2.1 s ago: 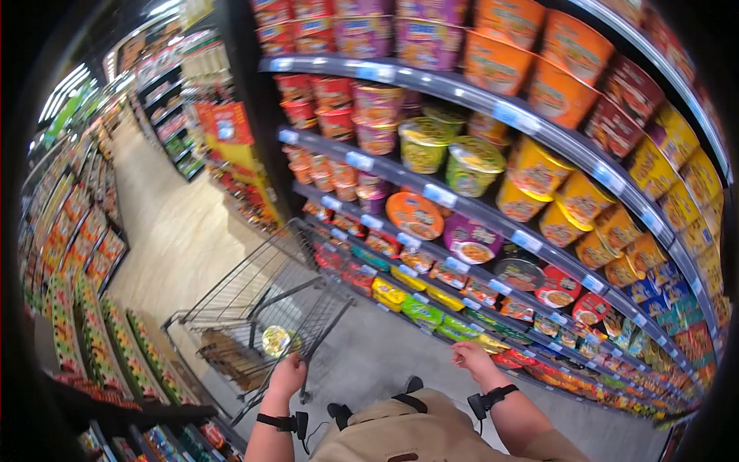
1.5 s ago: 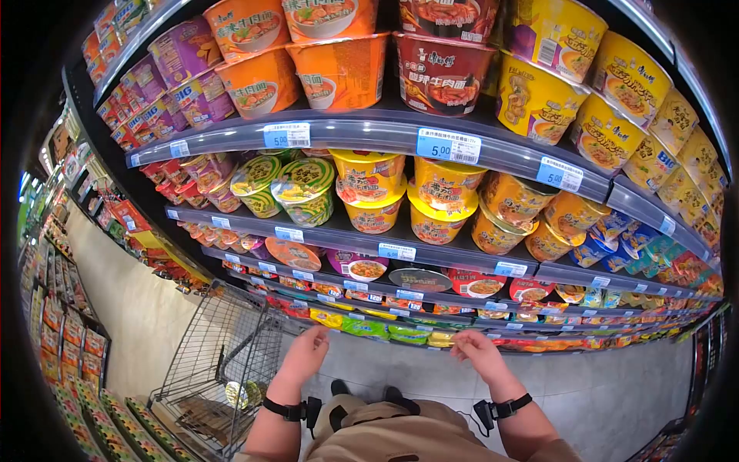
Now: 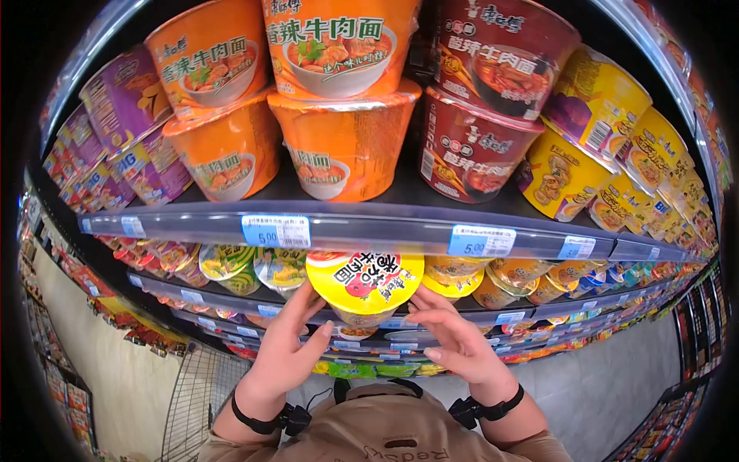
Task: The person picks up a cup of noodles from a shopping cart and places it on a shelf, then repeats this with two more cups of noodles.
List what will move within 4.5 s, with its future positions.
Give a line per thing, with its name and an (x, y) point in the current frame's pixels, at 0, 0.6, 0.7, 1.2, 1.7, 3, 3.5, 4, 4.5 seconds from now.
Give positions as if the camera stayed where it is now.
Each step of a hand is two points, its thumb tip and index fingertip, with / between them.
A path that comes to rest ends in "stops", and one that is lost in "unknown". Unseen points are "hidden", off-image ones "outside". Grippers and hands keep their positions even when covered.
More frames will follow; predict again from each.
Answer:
yellow noodle cup with red and yellow lid: (365, 286) (348, 408) (346, 417) (283, 461) outside outside (226, 460) (230, 461) outside
left hand: (329, 330)/(317, 277) (343, 452)/(325, 420) (344, 460)/(325, 430) outside outside outside outside outside outside
right hand: (426, 354)/(408, 319) (434, 436)/(407, 397) (427, 442)/(402, 404) outside/(320, 446) outside (221, 455)/(227, 452) (226, 451)/(230, 449) (230, 449)/(230, 448) (222, 445)/(228, 446)

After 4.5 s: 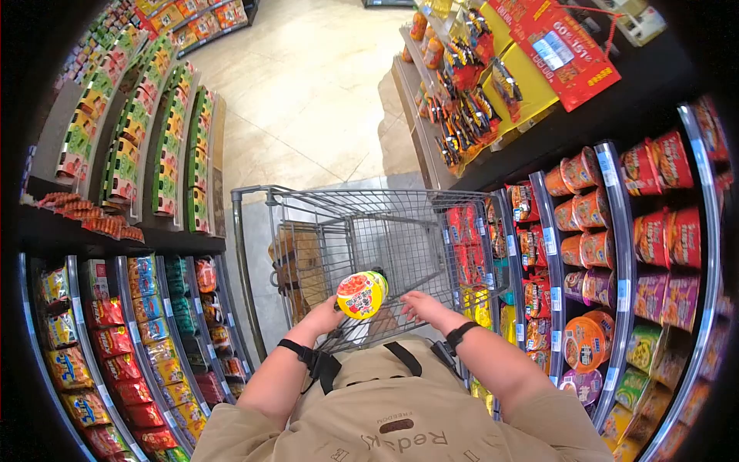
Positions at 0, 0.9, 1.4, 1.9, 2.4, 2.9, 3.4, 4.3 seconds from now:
yellow noodle cup with red and yellow lid: (622, 420) (622, 420) (622, 420) (622, 420) (622, 420) (622, 420) (610, 434) outside
left hand: (342, 313)/(336, 293) (299, 372)/(299, 356) (388, 400)/(388, 382) (501, 429)/(503, 418) (591, 436)/(582, 436) (628, 428)/(615, 435) (614, 438)/(605, 441) outside
right hand: (403, 299)/(399, 300) (454, 415)/(447, 415) (474, 448)/(467, 446) outside outside (614, 450)/(607, 452) (606, 453)/(600, 453) outside

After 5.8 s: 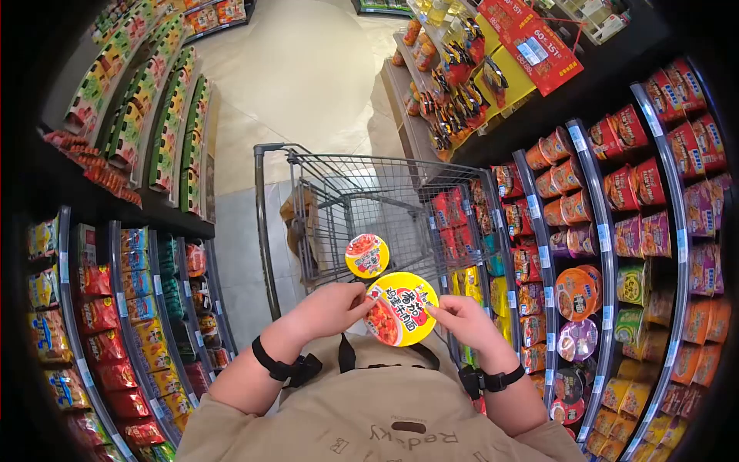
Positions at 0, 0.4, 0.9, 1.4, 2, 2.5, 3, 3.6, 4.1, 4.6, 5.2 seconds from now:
yellow noodle cup with red and yellow lid: (401, 308) (431, 250) (417, 247) (403, 252) stops
left hand: (375, 304)/(359, 307) (421, 246)/(407, 251) (414, 256)/(402, 261) (405, 259)/(408, 267) (384, 240)/(388, 239) (307, 253)/(312, 258) (369, 259)/(368, 264) (483, 325)/(480, 326) (539, 364)/(538, 363) (597, 337)/(599, 329) (636, 324)/(631, 306)
right hand: (430, 311)/(439, 324) (451, 253)/(455, 260) (428, 244)/(432, 246) (414, 249)/(412, 248) (441, 238)/(436, 239) (465, 288)/(457, 288) (494, 361)/(489, 357) (502, 420)/(498, 416) (528, 435)/(525, 433) (564, 402)/(559, 401) (634, 355)/(627, 356)

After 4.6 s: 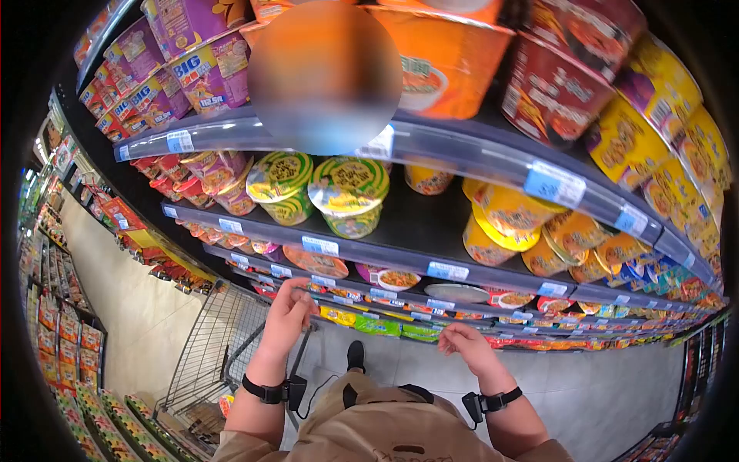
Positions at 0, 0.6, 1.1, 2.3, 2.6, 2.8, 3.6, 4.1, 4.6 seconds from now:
green noodle cup with striped lid: (349, 196) (349, 196) (354, 212) (377, 408) (311, 435) (264, 461) outside (193, 413) (228, 369)
left hand: (308, 297)/(309, 281) (313, 216)/(314, 200) (328, 227)/(321, 191) (362, 431)/(350, 423) (302, 457)/(286, 432) outside/(239, 452) outside (188, 425)/(186, 420) (222, 376)/(220, 379)
right hand: (448, 332)/(441, 338) (397, 207)/(390, 227) (398, 206)/(396, 217) (413, 410)/(420, 415) (344, 441)/(357, 444) outside outside (203, 405)/(215, 410) (241, 367)/(249, 370)

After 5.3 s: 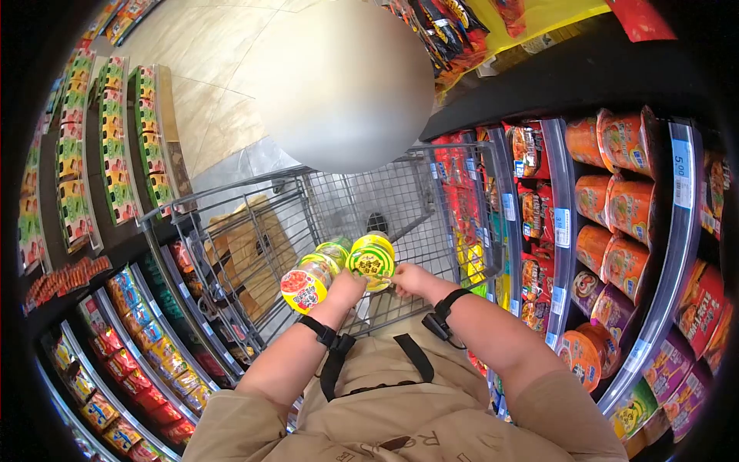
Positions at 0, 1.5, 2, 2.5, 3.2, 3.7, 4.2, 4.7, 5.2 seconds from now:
green noodle cup with striped lid: (639, 408) (639, 408) (639, 408) (639, 408) (639, 408) (639, 408) (639, 408) (629, 413) (616, 444)
left hand: (363, 275)/(352, 272) (237, 354)/(244, 346) (290, 380)/(296, 372) (434, 419)/(438, 410) (481, 433)/(486, 423) (568, 433)/(578, 420) (630, 416)/(651, 392) (625, 412)/(651, 384) (602, 446)/(639, 429)
right hand: (387, 277)/(393, 281) (434, 402)/(428, 399) (450, 446)/(444, 444) (482, 453)/(478, 452) (509, 451)/(505, 453) (548, 458)/(540, 460) (610, 447)/(600, 450) (628, 420)/(626, 414) (613, 446)/(603, 441)

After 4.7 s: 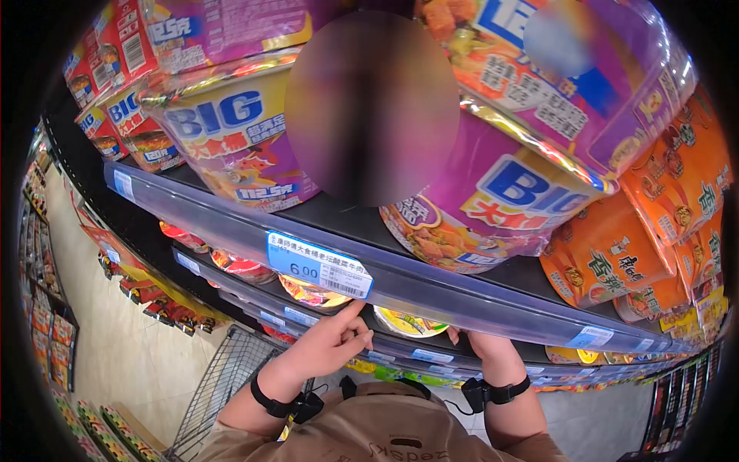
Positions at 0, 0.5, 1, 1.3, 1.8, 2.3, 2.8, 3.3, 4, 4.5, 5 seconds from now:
green noodle cup with striped lid: (411, 320) (440, 351) (491, 414) (488, 445) outside outside outside outside (261, 432) (256, 438) (255, 438)
left hand: (367, 340)/(365, 291) (390, 383)/(397, 324) (456, 447)/(461, 407) outside/(461, 448) outside outside outside outside (266, 449)/(268, 451) (259, 457)/(262, 460) outside
right hand: (462, 305)/(451, 308) (466, 345)/(454, 356) (511, 399)/(506, 416) (503, 434)/(509, 443) outside outside outside outside (269, 423)/(273, 420) (258, 422)/(263, 420) outside

